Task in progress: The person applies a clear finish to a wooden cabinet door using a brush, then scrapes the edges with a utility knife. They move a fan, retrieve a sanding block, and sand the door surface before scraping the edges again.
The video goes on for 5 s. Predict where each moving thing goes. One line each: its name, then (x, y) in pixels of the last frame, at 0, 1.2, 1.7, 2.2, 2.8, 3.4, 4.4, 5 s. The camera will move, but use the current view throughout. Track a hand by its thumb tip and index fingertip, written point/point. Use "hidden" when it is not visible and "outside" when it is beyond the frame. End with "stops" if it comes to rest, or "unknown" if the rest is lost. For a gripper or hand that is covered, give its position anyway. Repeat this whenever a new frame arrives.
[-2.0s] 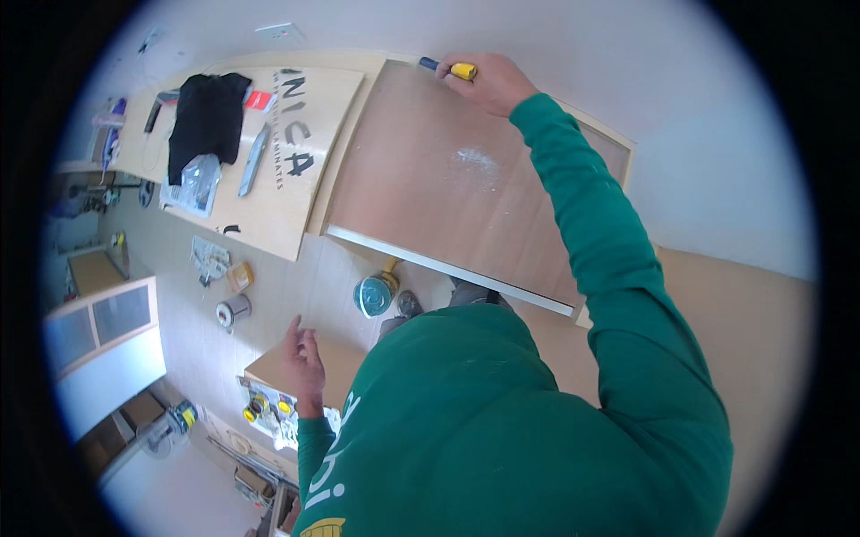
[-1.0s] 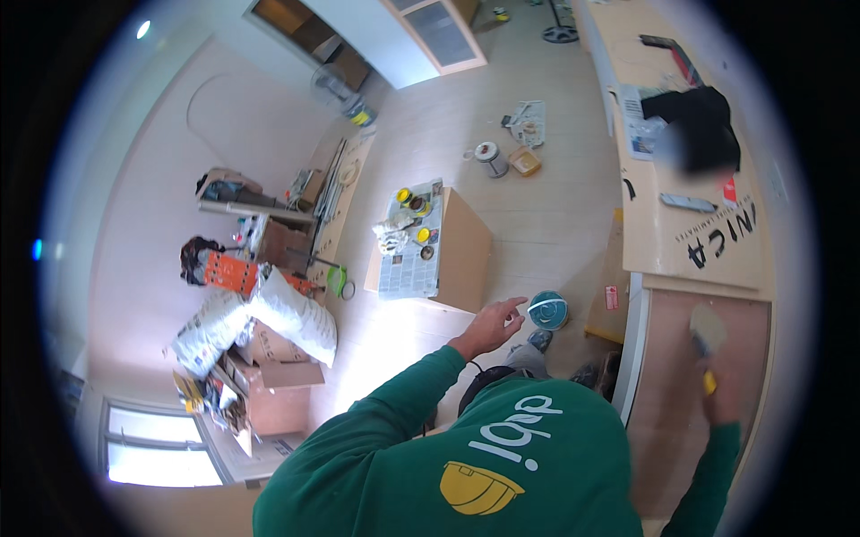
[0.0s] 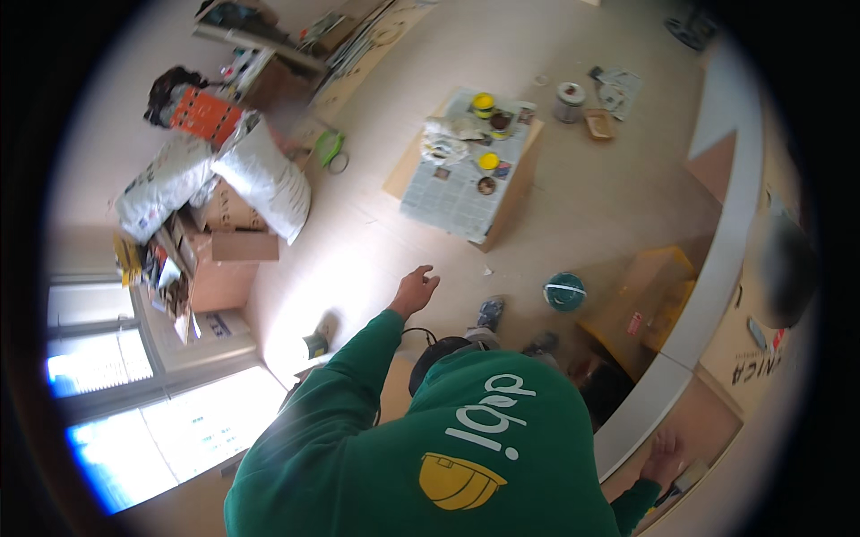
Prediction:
left hand: (439, 280)/(430, 269) (270, 133)/(274, 131) (295, 57)/(300, 59) outside outside outside outside outside
right hand: (679, 442)/(674, 432) (406, 192)/(416, 196) (391, 49)/(398, 49) (423, 25)/(426, 29) outside outside outside outside

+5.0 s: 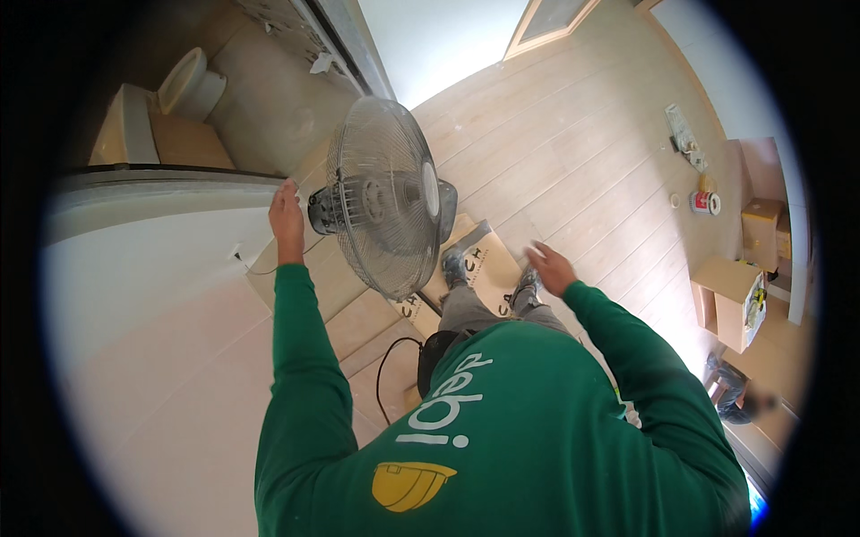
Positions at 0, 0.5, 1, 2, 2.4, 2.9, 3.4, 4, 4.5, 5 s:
gray electric fan: (382, 200) (386, 196) (389, 190) hidden hidden hidden hidden hidden (726, 264) (726, 264)
left hand: (291, 183)/(299, 180) (327, 193)/(336, 192) (333, 198)/(323, 171) (553, 237)/(533, 241) (707, 270)/(705, 250) (705, 328)/(697, 320) (740, 363)/(743, 353) (739, 354)/(740, 340) (770, 338)/(768, 331) (792, 328)/(790, 322)
right hand: (530, 256)/(537, 246) (581, 340)/(582, 341) (583, 351)/(581, 352) (640, 348)/(630, 348) (639, 381)/(631, 379) (669, 389)/(664, 386) (689, 446)/(686, 444) (718, 437)/(714, 437) (746, 388)/(743, 388) (776, 354)/(773, 353)

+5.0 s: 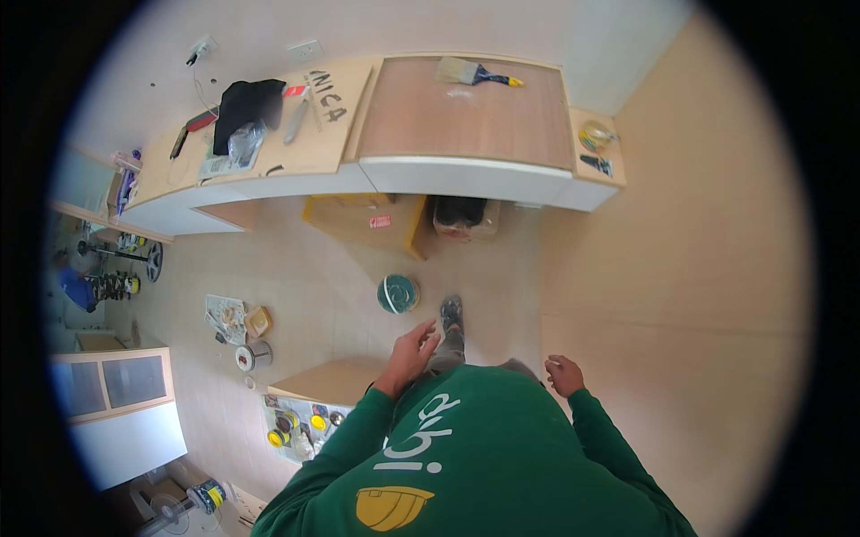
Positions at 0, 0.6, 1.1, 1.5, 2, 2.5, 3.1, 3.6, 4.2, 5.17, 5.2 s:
wooden panel with UNICA lettering: (285, 124) (285, 124) (285, 124) (285, 124) (285, 124) (285, 124) (285, 124) (285, 124) (275, 124) (269, 94) (268, 92)
left hand: (435, 337)/(431, 322) (404, 231)/(400, 227) (404, 141)/(396, 140) (380, 171)/(376, 170) (347, 218)/(340, 215) (382, 270)/(378, 271) (320, 232)/(332, 240) (259, 247)/(265, 245) (235, 170)/(234, 175) (273, 136)/(272, 139) (272, 137)/(272, 139)
right hand: (546, 361)/(548, 356) (564, 166)/(570, 159) (552, 176)/(552, 175) (521, 162)/(521, 161) (484, 104)/(481, 91) (454, 78)/(448, 64) (391, 102)/(386, 93) (272, 184)/(245, 168) (260, 162)/(238, 161) (255, 145)/(236, 137) (255, 144)/(237, 136)

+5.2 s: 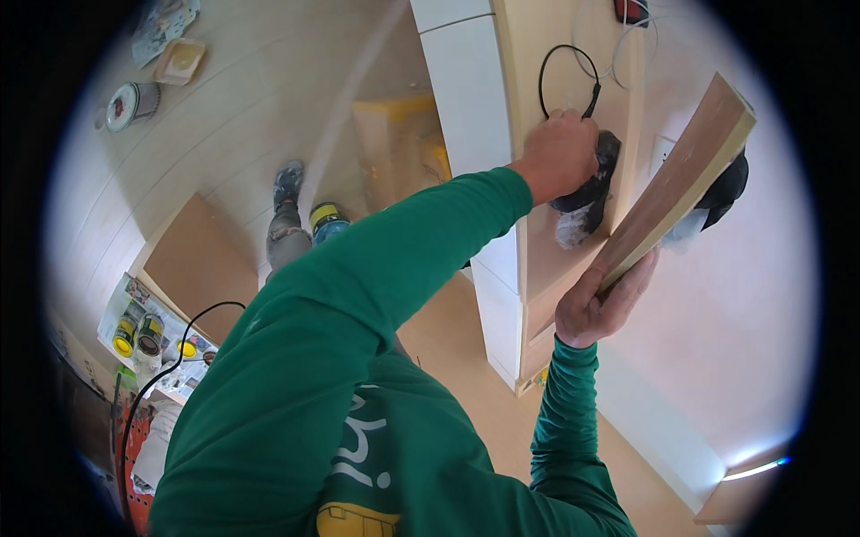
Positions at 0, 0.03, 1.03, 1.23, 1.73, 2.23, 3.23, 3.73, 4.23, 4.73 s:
wooden panel with UNICA lettering: (668, 195) (672, 196) (596, 191) (567, 183) (568, 202) (592, 218) stops
paint-spotted black zip pouch: (591, 172) (588, 170) (444, 147) (300, 141) (345, 215) (405, 349) (234, 402) (229, 413) stops
left hand: (591, 161)/(583, 143) (590, 160)/(583, 142) (406, 151)/(399, 128) (250, 151)/(250, 135) (280, 222)/(280, 186) (360, 355)/(365, 328) (221, 400)/(211, 394) (256, 412)/(236, 409) (240, 437)/(225, 435) (248, 435)/(234, 434)
right hand: (611, 270)/(650, 246) (613, 269)/(653, 248) (552, 250)/(566, 221) (508, 231)/(522, 199) (507, 199)/(527, 162) (493, 337)/(456, 324) (260, 392)/(269, 396) (261, 420)/(266, 414) (233, 399)/(241, 394) (231, 395)/(233, 385)

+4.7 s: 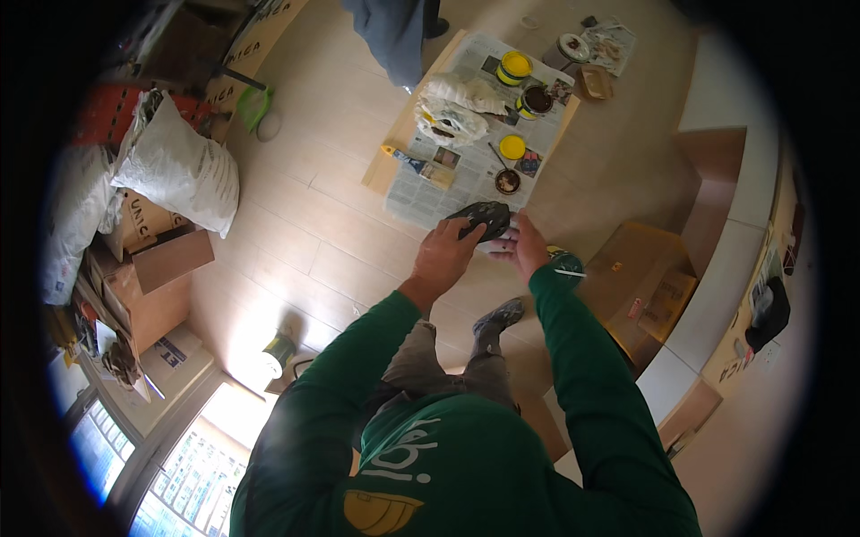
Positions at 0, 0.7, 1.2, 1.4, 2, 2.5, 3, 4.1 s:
paint-spotted black zip pouch: (480, 222) (476, 231) (479, 229) (484, 231) (487, 233) (473, 228) (490, 224) (426, 239)
left hand: (470, 248)/(480, 224) (444, 206)/(443, 207) (442, 211)/(455, 212) (450, 210)/(465, 213) (475, 220)/(462, 206) (452, 209)/(454, 211) (474, 217)/(469, 212) (404, 236)/(410, 237)
right hand: (510, 216)/(501, 219) (509, 229)/(511, 221) (510, 237)/(523, 220) (516, 242)/(523, 227) (519, 232)/(514, 225) (502, 230)/(508, 232) (511, 228)/(516, 231) (538, 246)/(534, 251)

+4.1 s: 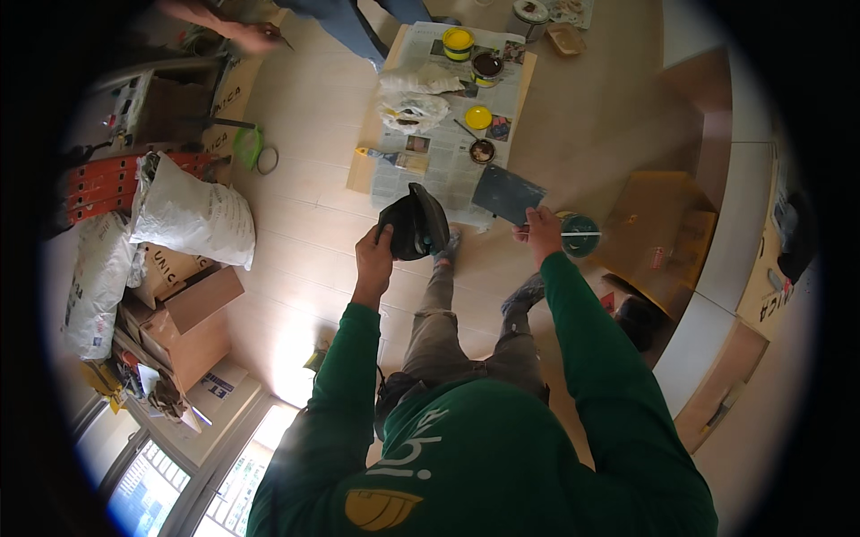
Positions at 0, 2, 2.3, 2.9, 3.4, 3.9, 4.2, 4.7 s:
paint-spotted black zip pouch: (413, 224) (440, 197) (440, 207) (437, 200) (441, 198) (438, 200) (453, 212) (516, 300)
dark gray sandpaper sheet: (508, 195) (479, 185) stops
black sandpaper sheet: hidden (472, 228) (469, 232) (463, 222) (470, 216) (461, 222) (481, 244) (519, 306)
left hand: (390, 225)/(398, 226) (451, 195)/(437, 186) (443, 203)/(433, 198) (444, 198)/(440, 191) (444, 185)/(437, 184) (444, 190)/(438, 187) (472, 209)/(464, 206) (535, 281)/(526, 279)
right hand: (529, 207)/(527, 214) (479, 253)/(489, 262) (472, 253)/(483, 263) (463, 241)/(472, 251) (471, 242)/(479, 255) (462, 231)/(471, 234) (476, 256)/(488, 242) (502, 312)/(524, 290)

